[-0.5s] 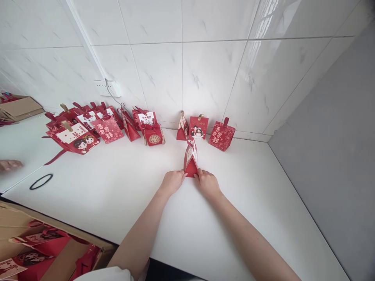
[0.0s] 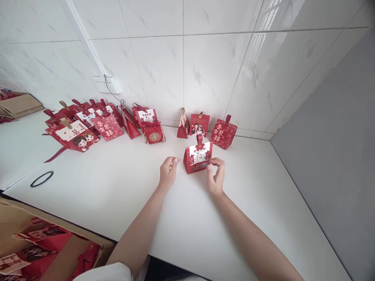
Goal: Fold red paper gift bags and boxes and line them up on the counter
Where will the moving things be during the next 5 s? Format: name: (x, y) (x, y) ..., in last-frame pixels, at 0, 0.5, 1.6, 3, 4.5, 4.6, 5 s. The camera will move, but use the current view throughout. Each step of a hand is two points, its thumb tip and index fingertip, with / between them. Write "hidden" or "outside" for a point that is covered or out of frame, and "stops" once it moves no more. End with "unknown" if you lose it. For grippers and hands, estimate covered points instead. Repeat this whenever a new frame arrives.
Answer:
red and white triangular gift box: (198, 157) (191, 159) (191, 157) (191, 154) (191, 157) stops
left hand: (177, 160)/(180, 160) (180, 162)/(181, 161) (187, 166)/(184, 169) (183, 171)/(183, 171) (172, 156)/(177, 158) unknown
right hand: (209, 168)/(209, 164) (201, 169)/(202, 167) (196, 166)/(197, 169) (200, 173)/(198, 173) (203, 164)/(204, 173) (205, 163)/(205, 170) (202, 165)/(203, 157)

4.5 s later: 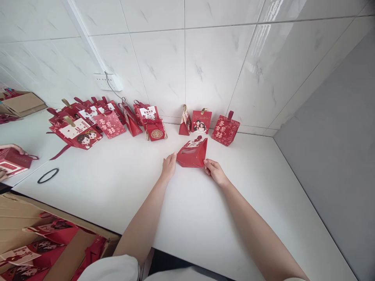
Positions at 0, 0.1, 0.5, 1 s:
right hand: (205, 160)/(206, 169) (207, 159)/(207, 166) (205, 162)/(206, 154) (208, 160)/(204, 156)

